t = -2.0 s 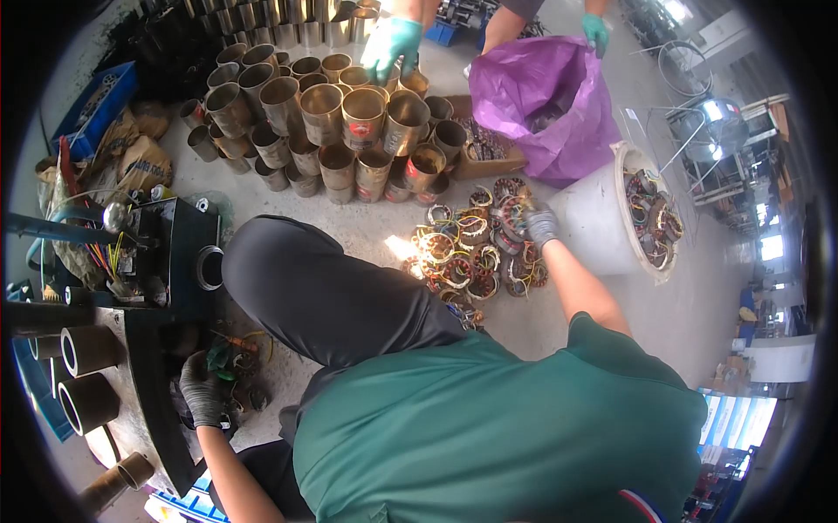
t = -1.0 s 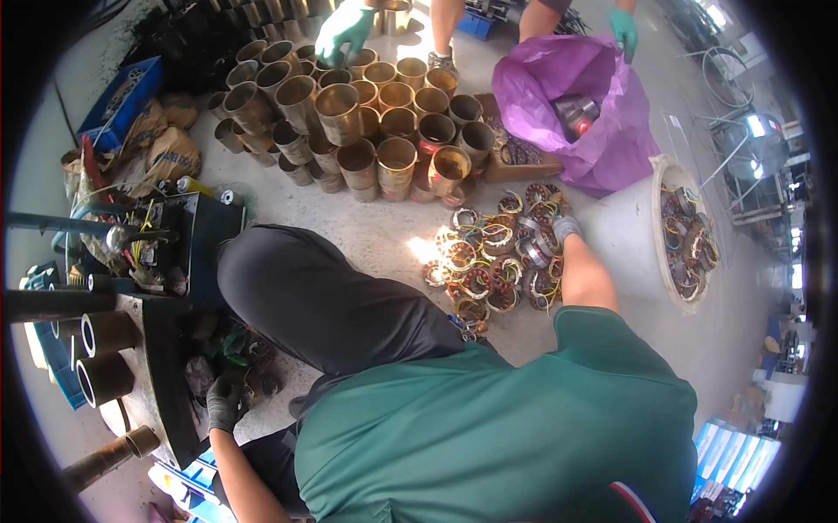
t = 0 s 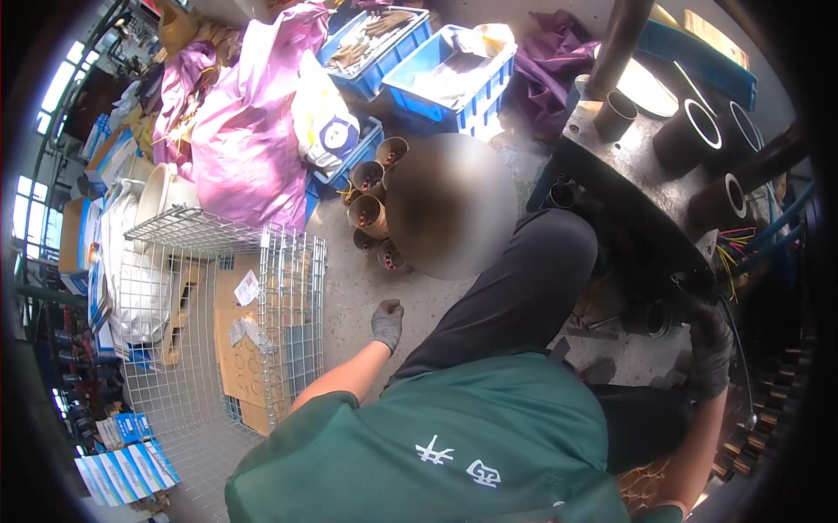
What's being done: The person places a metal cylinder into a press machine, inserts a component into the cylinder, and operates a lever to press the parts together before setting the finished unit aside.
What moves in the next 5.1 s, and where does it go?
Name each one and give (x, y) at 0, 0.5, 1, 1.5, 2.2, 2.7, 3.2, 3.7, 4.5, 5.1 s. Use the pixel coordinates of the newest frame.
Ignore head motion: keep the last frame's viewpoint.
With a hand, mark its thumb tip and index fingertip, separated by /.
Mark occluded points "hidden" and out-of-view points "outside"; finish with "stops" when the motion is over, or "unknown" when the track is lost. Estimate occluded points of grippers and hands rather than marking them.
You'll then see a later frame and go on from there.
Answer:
rusty metal motor housing: (368, 214) (368, 217) (356, 213) hidden hidden (672, 282) (658, 267) (688, 270) (699, 290) (699, 258)
left hand: (399, 307)/(396, 302) (383, 242)/(342, 231) (365, 211)/(343, 193) (621, 209)/(619, 168) (660, 204)/(658, 204) (697, 258)/(687, 248) (668, 232)/(685, 256) (688, 197)/(697, 237) (680, 327)/(731, 254) (698, 299)/(717, 225)
right hand: (697, 323)/(696, 310) (660, 325)/(657, 316) (664, 325)/(659, 307) (666, 297)/(665, 289) (673, 295)/(697, 255) (721, 306)/(730, 279) (716, 320)/(729, 291) (709, 327)/(718, 278) (671, 311)/(721, 266) (684, 287)/(731, 256)

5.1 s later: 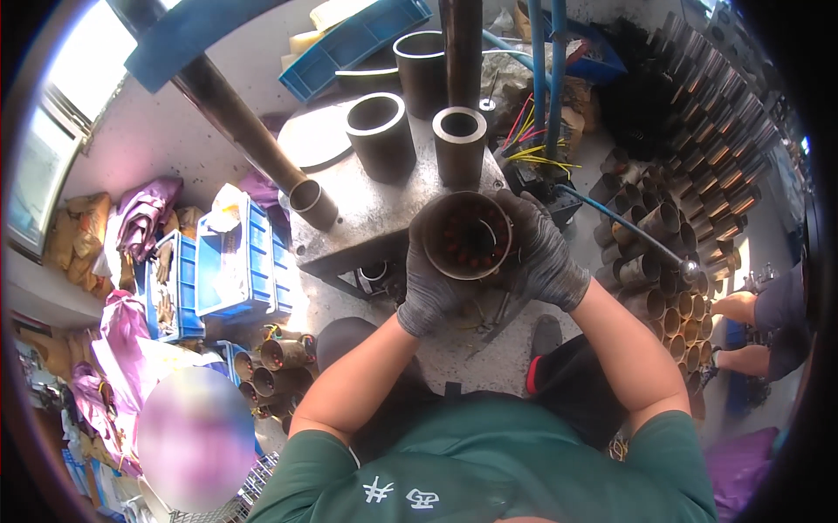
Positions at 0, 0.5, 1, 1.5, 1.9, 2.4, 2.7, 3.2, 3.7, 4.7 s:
rusty metal motor housing: (466, 238) (329, 76) (344, 92) (353, 88) (367, 80) (348, 95) (331, 98) (315, 94) (374, 90) (374, 90)
narrow thick-walled steel sleeve: (460, 146) (460, 146) (460, 146) (460, 146) (460, 146) (460, 146) (460, 146) (460, 146) (456, 142) (427, 218)
blue press lever with ball knob: (628, 225) (628, 225) (628, 225) (628, 225) (630, 217) (654, 188) (654, 205) stops
left hand: (502, 268)/(448, 195) (332, 67)/(306, 59) (356, 87)/(321, 71) (365, 91)/(323, 66) (389, 38)/(371, 34) (358, 50)/(348, 56) (340, 49)/(330, 58) (321, 46)/(324, 47) (453, 148)/(413, 109) (406, 206)/(411, 189)
right hand: (482, 271)/(490, 197) (496, 254)/(494, 194) (501, 265)/(494, 206) (617, 300)/(639, 248) (655, 227)/(667, 209) (672, 209)/(692, 200) (645, 258)/(678, 236) (617, 104)/(687, 89) (645, 118)/(709, 113) (691, 152)/(690, 141)

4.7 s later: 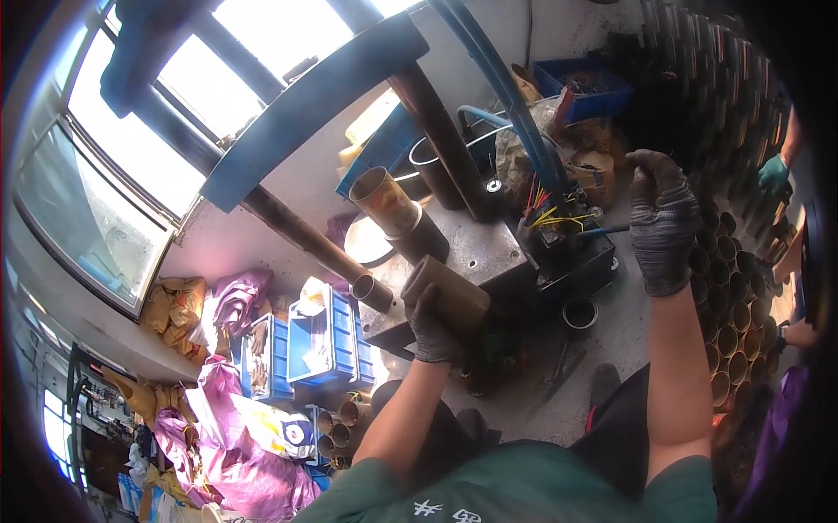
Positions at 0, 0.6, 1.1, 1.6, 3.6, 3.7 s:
narrow thick-walled steel sleeve: (446, 295) (335, 171) (349, 170) (362, 177) (337, 152) (321, 164)
blue press lever with ball knob: (613, 230) (613, 230) (613, 230) hidden hidden (580, 253)
left hand: (428, 289)/(436, 274) (345, 152)/(335, 155) (361, 154)/(357, 154) (365, 192)/(345, 182) (340, 150)/(331, 151) (353, 145)/(336, 149)
right hand: (639, 168)/(635, 157) (615, 168)/(635, 126) (620, 172)/(626, 154) (620, 181)/(621, 158) (613, 239)/(602, 206) (599, 260)/(602, 238)

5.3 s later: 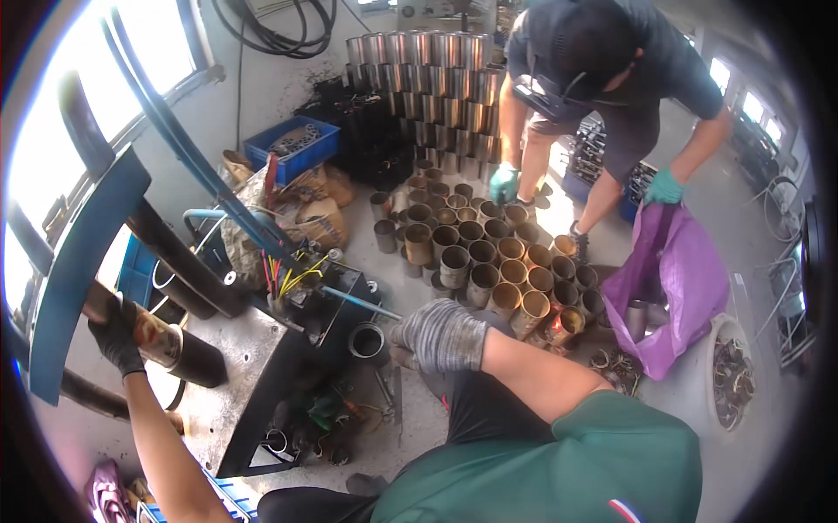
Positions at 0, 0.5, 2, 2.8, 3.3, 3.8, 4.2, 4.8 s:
narrow thick-walled steel sleeve: (107, 309) (108, 310) (131, 298) hidden hidden hidden hidden hidden
blue press lever with ball knob: (367, 305) (367, 305) (356, 285) stops
left hand: (123, 296)/(107, 304) (124, 302)/(108, 306) (139, 294)/(130, 290) (199, 402)/(182, 391) (172, 393)/(150, 386) (142, 294)/(135, 295) (141, 298)/(134, 304) (124, 298)/(112, 293)
right hand: (403, 356)/(413, 347) (394, 352)/(414, 349) (260, 177)/(282, 133) (290, 186)/(293, 174) (333, 225)/(324, 217) (301, 381)/(293, 366) (329, 422)/(325, 411) (286, 378)/(279, 376)

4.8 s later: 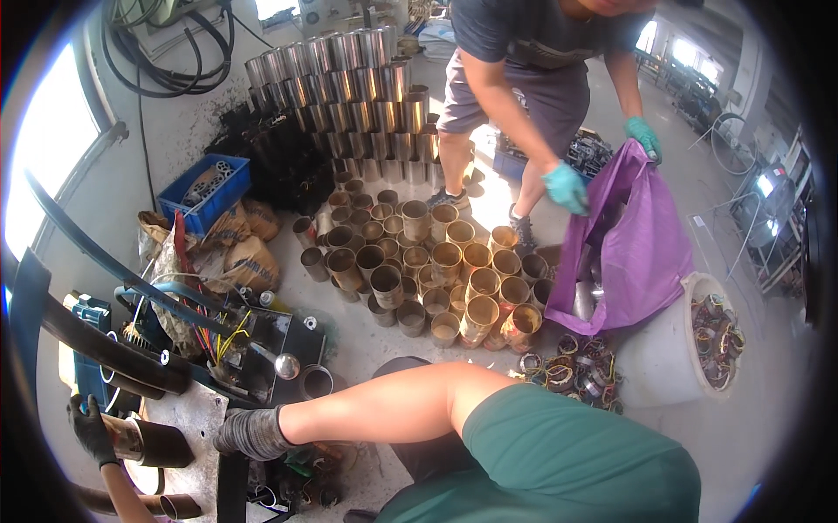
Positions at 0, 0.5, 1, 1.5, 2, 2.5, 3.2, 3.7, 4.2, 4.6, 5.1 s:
rusty metal motor housing: (120, 437) (117, 433) (108, 433) (208, 479) (227, 475) (212, 479) (231, 460) (264, 445) (406, 297) (451, 324) (433, 312)
left hand: (86, 398)/(76, 395) (115, 423)/(98, 417) (94, 415)/(83, 414) (204, 493)/(200, 467) (205, 484)/(222, 446) (201, 484)/(205, 446) (267, 463)/(209, 451) (300, 452)/(234, 439) (301, 455)/(260, 431) (308, 462)/(276, 439) (308, 480)/(280, 456)
right hand: (244, 449)/(237, 448) (255, 442)/(248, 438) (259, 443)/(252, 441) (260, 437)/(252, 432) (270, 455)/(247, 446) (251, 435)/(235, 421) (243, 430)/(234, 420) (265, 434)/(257, 422) (418, 287)/(418, 285) (460, 325)/(461, 331) (437, 293)/(448, 298)

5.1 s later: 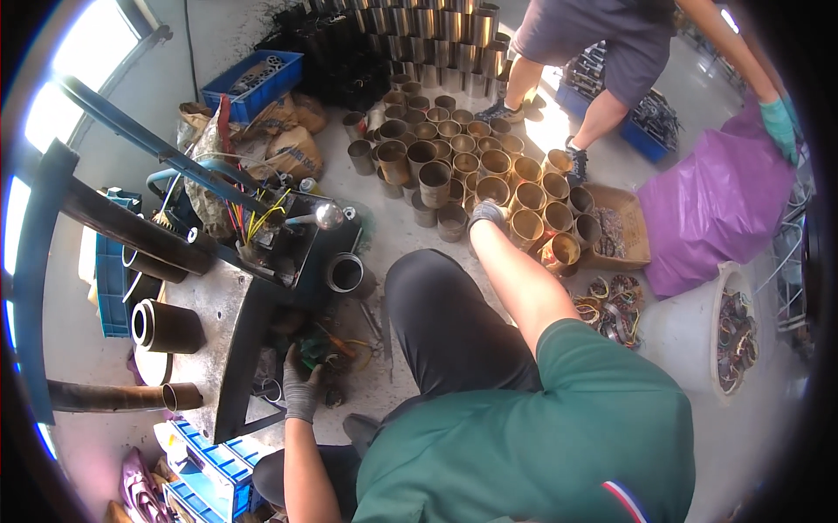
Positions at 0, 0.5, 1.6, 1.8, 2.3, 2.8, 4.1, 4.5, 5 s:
narrow thick-walled steel sleeve: (144, 324) (144, 324) (145, 315) (152, 319) (230, 261) (232, 271) (248, 266) (213, 286) (202, 288)
wide steel sleeve: (174, 328) (174, 328) (181, 326) (171, 329) (228, 278) (217, 292) (204, 321) (171, 341) (168, 333)
copper-wound motor stator: hidden hidden hidden hidden (191, 335) (200, 367) (197, 387) stops
left hand: (319, 371)/(296, 342) (296, 342)/(267, 317) (186, 352)/(188, 351) (188, 339)/(183, 341) (196, 325)/(189, 320) (206, 361)/(199, 356) (211, 323)/(194, 316) (165, 355)/(159, 345) (187, 381)/(179, 380)
right hand: (487, 200)/(497, 209) (451, 206)/(449, 208) (161, 334)/(142, 315) (179, 342)/(141, 316) (230, 272)/(219, 240) (224, 290)/(214, 248) (250, 243)/(259, 224) (228, 297)/(201, 273) (223, 262)/(198, 257)

